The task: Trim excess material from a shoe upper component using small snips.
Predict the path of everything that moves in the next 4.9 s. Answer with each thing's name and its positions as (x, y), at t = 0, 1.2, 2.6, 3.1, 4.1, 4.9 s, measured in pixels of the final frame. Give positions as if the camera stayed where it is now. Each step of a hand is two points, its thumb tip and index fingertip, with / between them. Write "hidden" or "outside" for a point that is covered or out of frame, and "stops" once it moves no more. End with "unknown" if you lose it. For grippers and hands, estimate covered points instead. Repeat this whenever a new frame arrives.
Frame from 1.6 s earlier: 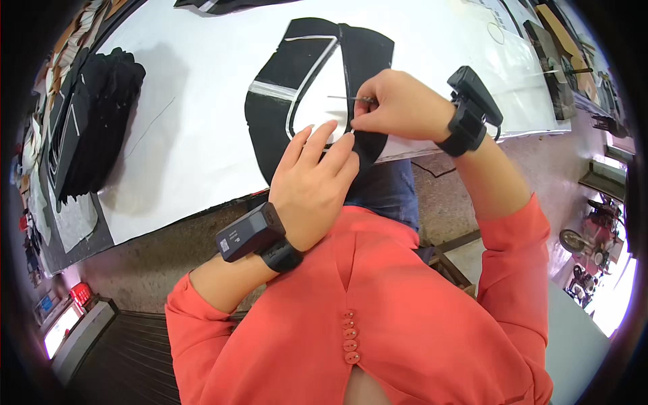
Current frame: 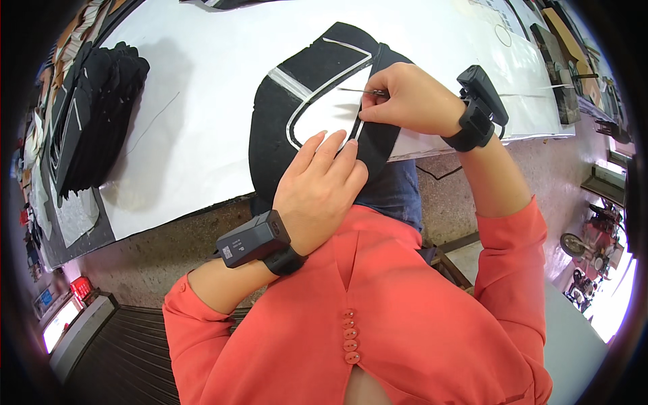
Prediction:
small metal thread snips: (369, 91) (380, 101) (400, 63) (420, 83) (428, 126) (428, 117)
long thin white tape strip: (359, 126) (365, 125) (382, 90) (402, 86) (436, 111) (514, 82)
left hand: (346, 179)/(352, 167) (347, 171)/(348, 167) (364, 133)/(373, 123) (369, 119)/(378, 111) (364, 118)/(391, 96) (369, 118)/(396, 100)
right hand: (366, 114)/(375, 110) (377, 120)/(387, 116) (389, 80)/(397, 77) (414, 92)/(411, 82) (413, 132)/(438, 129) (420, 115)/(438, 122)

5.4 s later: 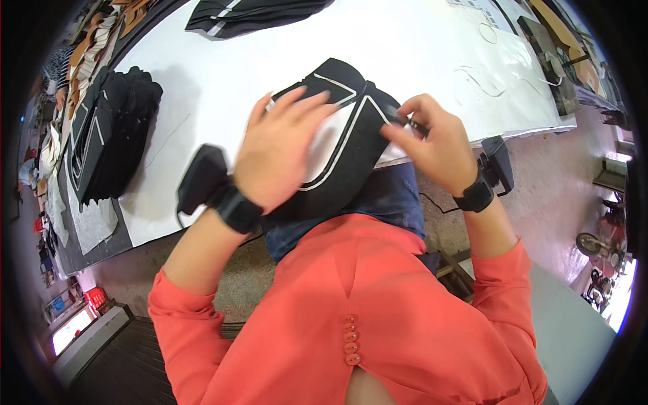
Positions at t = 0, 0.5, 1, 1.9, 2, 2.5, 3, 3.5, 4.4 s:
small metal thread snips: (407, 122) (342, 149) (356, 136) (361, 131) (360, 133) (356, 129) (351, 134) (349, 136) (465, 68)
black U-shaped shoe upper: (304, 137) (259, 135) (92, 82) (94, 132) (93, 131) (85, 138) stops
black U-shaped shoe upper: hidden outside outside outside outside outside outside outside (309, 157)
long thin white tape strip: (491, 89) (491, 89) (491, 89) (491, 89) (491, 89) (491, 89) (491, 89) (491, 89) (512, 64)
left hand: (302, 134)/(328, 108) (239, 200)/(236, 182) (49, 134)/(53, 122) (120, 158)/(78, 124) (118, 155)/(77, 121) (179, 84)/(166, 60) (300, 6)/outside outside (278, 179)/(282, 159)
right hand: (390, 131)/(406, 121) (348, 167)/(348, 144) (350, 143)/(353, 131) (356, 136)/(358, 128) (355, 137)/(357, 129) (356, 135)/(355, 126) (353, 139)/(351, 129) (350, 140)/(347, 129) (468, 79)/(460, 65)

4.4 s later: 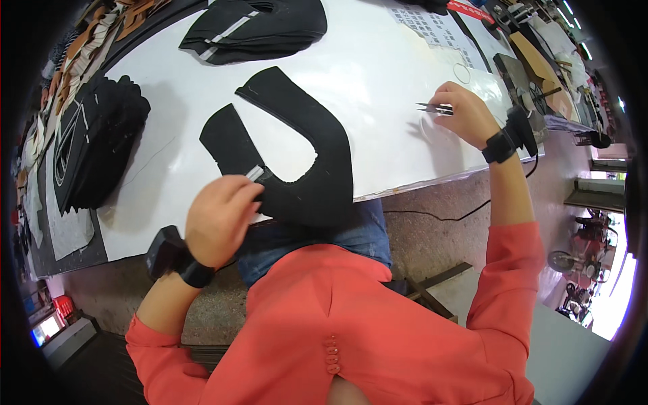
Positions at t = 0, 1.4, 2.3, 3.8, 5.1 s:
small metal thread snips: (436, 108) (284, 136) (275, 128) (325, 186) (352, 169)
black U-shaped shoe upper: (283, 190) (338, 196) (339, 197) (346, 193) (359, 161)
long thin white tape strip: (481, 106) (266, 170) (258, 163) (296, 164) (326, 174)
left hand: (255, 210)/(260, 193) (268, 213)/(255, 189) (271, 211)/(265, 183) (262, 176)/(268, 162) (283, 213)/(281, 182)
right hand: (438, 119)/(432, 106) (280, 154)/(286, 145) (274, 145)/(277, 136) (337, 185)/(316, 171) (342, 177)/(351, 165)

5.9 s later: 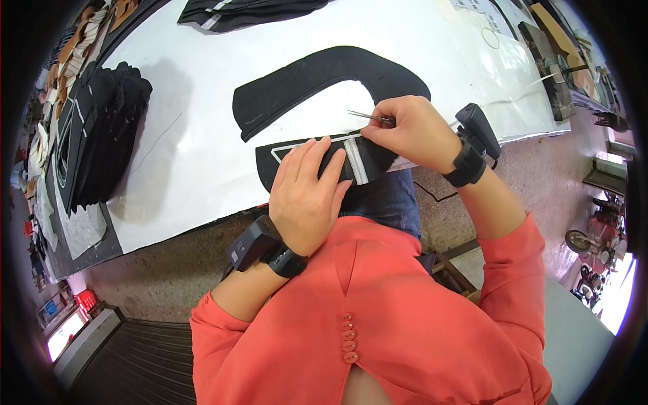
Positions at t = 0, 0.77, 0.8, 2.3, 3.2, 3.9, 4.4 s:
small metal thread snips: (375, 117) (380, 112) (379, 113) (375, 113) (376, 115) (377, 113) (379, 101)
black U-shaped shoe upper: (383, 137) (386, 136) (386, 135) (384, 144) (367, 167) (374, 165) (380, 163)
long thin white tape strip: (354, 135) (368, 132) (368, 131) (368, 137) (367, 139) (370, 136) (375, 127)
left hand: (339, 182)/(341, 150) (361, 170)/(366, 154) (362, 168)/(367, 153) (350, 172)/(368, 159) (341, 176)/(352, 167) (349, 172)/(361, 159) (357, 163)/(370, 154)
right hand: (366, 131)/(377, 129) (379, 128)/(388, 122) (378, 128)/(387, 120) (378, 129)/(382, 122) (379, 133)/(381, 128) (380, 128)/(384, 122) (383, 121)/(390, 114)

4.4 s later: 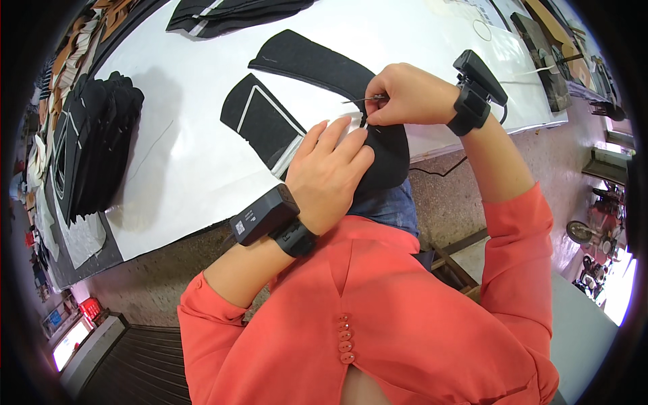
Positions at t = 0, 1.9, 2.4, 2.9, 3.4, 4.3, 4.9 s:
small metal thread snips: (370, 99) (346, 129) (351, 114) (352, 110) (343, 115) (353, 120) (356, 102)
black U-shaped shoe upper: (373, 162) (273, 126) (273, 124) (270, 123) (269, 121) stops
long thin white tape strip: (366, 126) (338, 146) (348, 143) (350, 138) (345, 145) (349, 143) (351, 134)
left hand: (348, 163)/(362, 153) (328, 181)/(339, 170) (333, 177)/(343, 168) (337, 173)/(351, 160) (333, 181)/(345, 168) (338, 182)/(351, 162) (338, 180)/(352, 163)
right hand: (374, 119)/(381, 111) (353, 141)/(358, 135) (358, 134)/(366, 127) (357, 131)/(365, 121) (352, 132)/(357, 124) (358, 134)/(367, 126) (360, 122)/(369, 115)

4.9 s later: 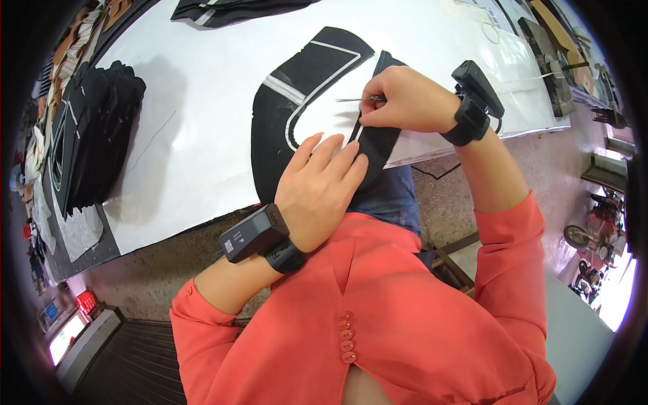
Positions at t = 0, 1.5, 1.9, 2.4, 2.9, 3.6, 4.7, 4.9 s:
small metal thread snips: (366, 98) (374, 87) (377, 91) (399, 76) (401, 72) (426, 111) (420, 124) (434, 120)
long thin white tape strip: (359, 131) (360, 129) (368, 124) (383, 106) (391, 97) (412, 99) (460, 113) (506, 96)
left hand: (345, 176)/(359, 159) (344, 178)/(356, 162) (352, 166)/(363, 152) (361, 153)/(369, 141) (369, 130)/(379, 120) (370, 120)/(383, 105) (374, 122)/(396, 105) (383, 138)/(405, 120)
right hand: (369, 118)/(378, 112) (373, 114)/(380, 111) (376, 111)/(383, 105) (387, 94)/(396, 92) (393, 92)/(400, 88) (425, 108)/(422, 101) (420, 125)/(437, 129) (427, 118)/(443, 125)

